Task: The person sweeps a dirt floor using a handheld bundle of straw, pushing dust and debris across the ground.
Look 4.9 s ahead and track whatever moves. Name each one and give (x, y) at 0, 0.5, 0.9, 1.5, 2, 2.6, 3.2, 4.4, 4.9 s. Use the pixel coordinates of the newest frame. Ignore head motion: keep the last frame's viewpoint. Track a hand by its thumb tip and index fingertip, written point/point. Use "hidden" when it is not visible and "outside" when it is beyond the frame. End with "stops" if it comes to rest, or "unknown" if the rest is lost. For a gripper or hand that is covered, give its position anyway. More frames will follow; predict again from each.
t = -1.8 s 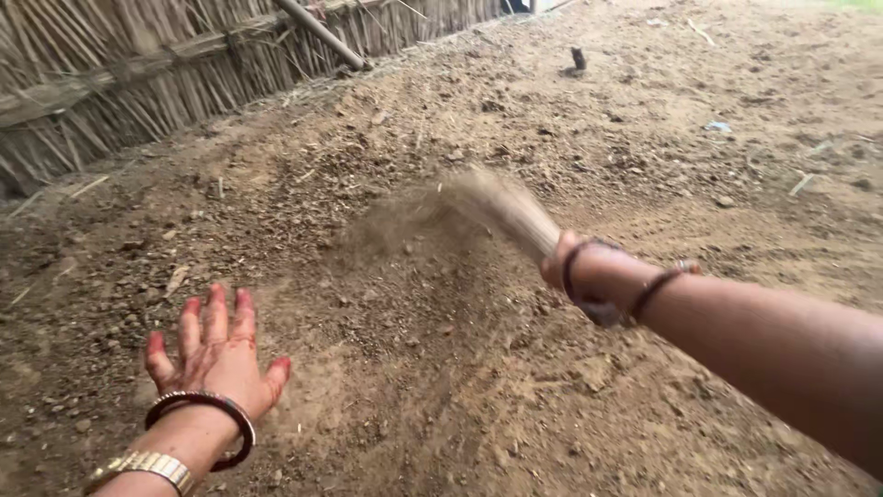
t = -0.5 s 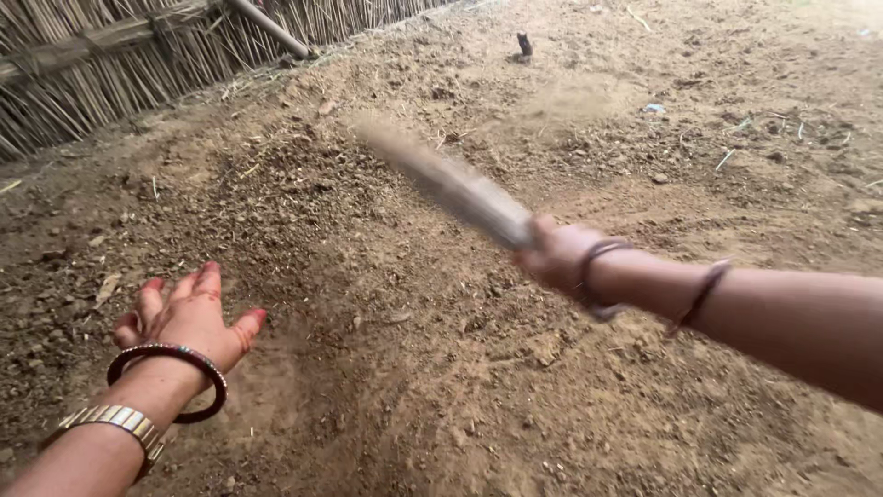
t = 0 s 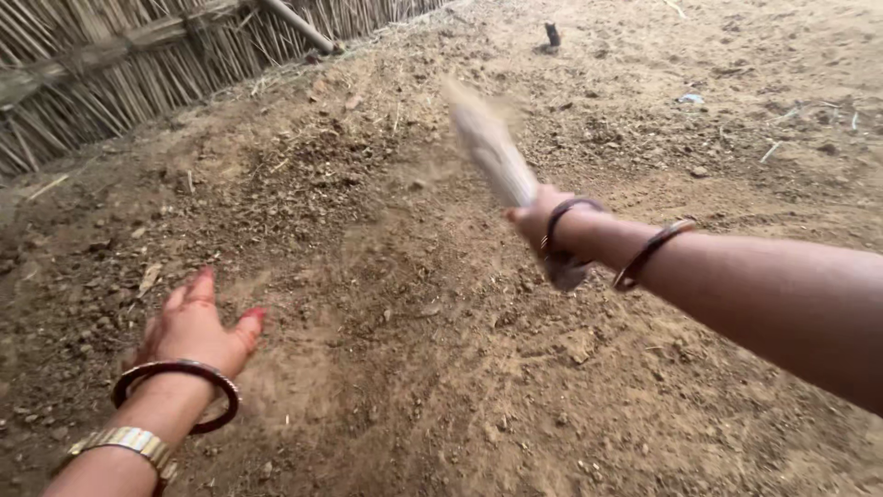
straw hand broom: (505, 173) (479, 194) (209, 177) (224, 299) outside outside outside outside outside
left hand: (264, 312)/(207, 266) (305, 306)/(263, 270) (262, 346)/(256, 318) outside outside outside unknown
right hand: (505, 223)/(536, 229) (491, 238)/(511, 239) (237, 271)/(271, 240) (263, 334)/(273, 351) outside outside outside outside outside

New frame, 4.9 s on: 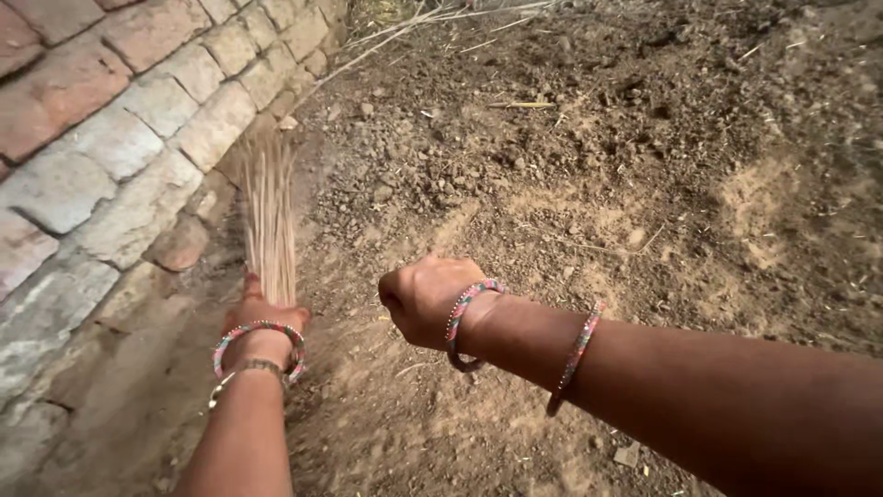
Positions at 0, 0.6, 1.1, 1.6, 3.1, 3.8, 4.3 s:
straw hand broom: (272, 248) (286, 224) (294, 175) (403, 232) (496, 248) (486, 246) (387, 276)
left hand: (305, 315)/(249, 272) (317, 286)/(276, 256) (306, 272)/(267, 221) (364, 326)/(357, 255) (447, 430)/(413, 335) (447, 435)/(415, 342) (395, 401)/(338, 348)
right hand: (388, 301)/(390, 304) (395, 296)/(391, 296) (407, 266)/(395, 257) (462, 259)/(443, 228) (442, 330)/(448, 291) (419, 310)/(411, 296) (396, 324)/(387, 310)

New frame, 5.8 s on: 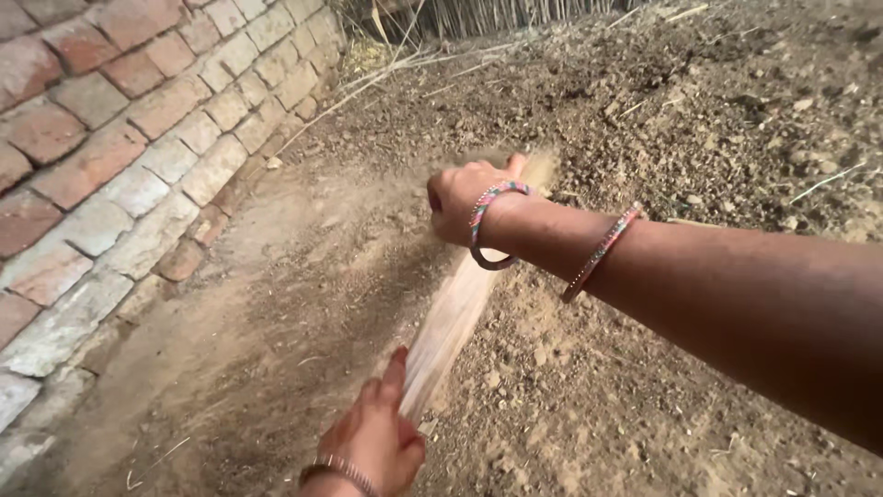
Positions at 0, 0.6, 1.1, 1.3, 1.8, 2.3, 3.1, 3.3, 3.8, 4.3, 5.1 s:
straw hand broom: (453, 315) (399, 361) (376, 274) (421, 289) (416, 224) (589, 213) (694, 204) (562, 212) (607, 179) (625, 201) (573, 161)
left hand: (411, 448)/(390, 350) (420, 460)/(368, 406) (413, 402)/(350, 343) (468, 383)/(407, 328) (455, 319)/(397, 269) (512, 360)/(495, 272) (628, 334)/(606, 260) (610, 303)/(548, 259) (620, 302)/(561, 243) (620, 305)/(571, 252) (571, 222)/(524, 180)
right hand: (444, 215)/(442, 219) (462, 238)/(462, 240) (459, 243)/(456, 246) (456, 245)/(454, 242) (485, 225)/(481, 227) (503, 201)/(496, 210) (561, 173)/(551, 178) (582, 172)/(574, 186) (638, 153)/(622, 161) (654, 157)/(650, 159) (548, 204)/(556, 233)

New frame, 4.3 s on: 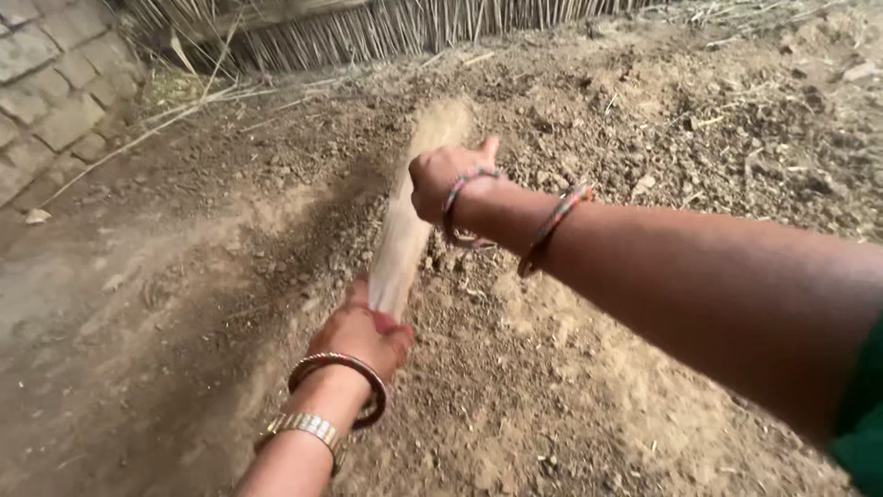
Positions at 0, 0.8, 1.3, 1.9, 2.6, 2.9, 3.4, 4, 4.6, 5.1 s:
straw hand broom: (404, 235) (346, 202) (368, 353) (394, 353) (380, 380) (466, 277) (447, 236) (586, 141) (839, 103) (835, 225)
left hand: (406, 333)/(366, 286) (337, 263)/(311, 221) (305, 287)/(294, 241) (368, 236)/(335, 196) (340, 202)/(292, 161) (322, 203)/(278, 157) (373, 193)/(338, 145) (436, 193)/(419, 127) (494, 180)/(461, 114) (538, 229)/(534, 142)
right hand: (422, 194)/(424, 194) (323, 246)/(345, 271) (404, 398)/(424, 362) (464, 402)/(477, 376) (451, 418)/(468, 384) (503, 337)/(521, 329) (472, 286)/(492, 286) (612, 192)/(641, 187) (818, 177)/(857, 192) outside

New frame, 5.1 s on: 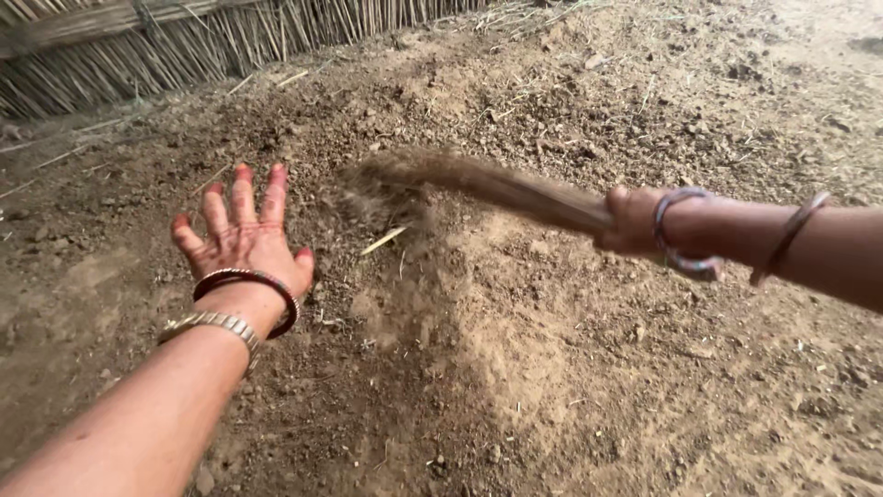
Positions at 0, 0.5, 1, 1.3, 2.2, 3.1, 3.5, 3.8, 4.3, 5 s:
straw hand broom: (545, 202) (467, 286) (453, 192) (461, 219) (522, 135) (382, 253) (478, 159) (370, 260) (355, 216) (286, 281)
left hand: (303, 257)/(271, 168) (269, 259)/(262, 182) (243, 260)/(222, 179) (272, 251)/(227, 184) (321, 257)/(284, 187) (392, 189)/(420, 112) (401, 184)/(427, 107) (293, 212)/(257, 149) (214, 209)/(170, 154) (192, 225)/(166, 170)
right hand: (594, 246)/(607, 236) (558, 310)/(566, 284) (515, 261)/(533, 241) (523, 276)/(536, 259) (493, 187)/(513, 194) (401, 280)/(423, 269) (455, 211)/(482, 204) (407, 286)/(421, 282) (402, 299)/(396, 272) (340, 308)/(362, 299)

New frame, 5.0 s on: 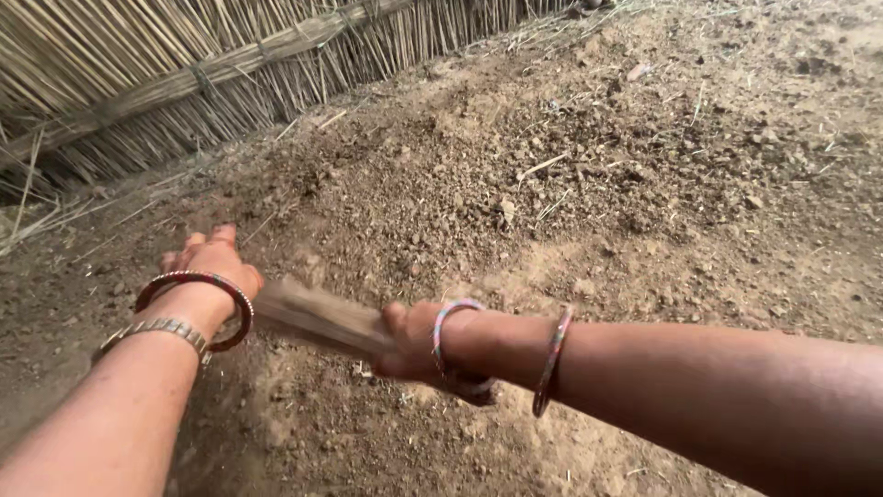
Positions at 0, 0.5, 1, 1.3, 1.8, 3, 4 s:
straw hand broom: (338, 327) (476, 165) (407, 72) (315, 104) (200, 190) outside (106, 339)
left hand: (254, 274)/(230, 224) (258, 281)/(239, 262) (415, 192)/(371, 128) (313, 171)/(307, 152) (219, 234)/(223, 236) (8, 462)/outside (83, 397)/(93, 372)
right hand: (391, 353)/(412, 341) (459, 212)/(480, 230) (378, 136)/(410, 151) (306, 166)/(340, 182) (196, 252)/(227, 245) (5, 408)/(26, 420) (59, 383)/(96, 385)

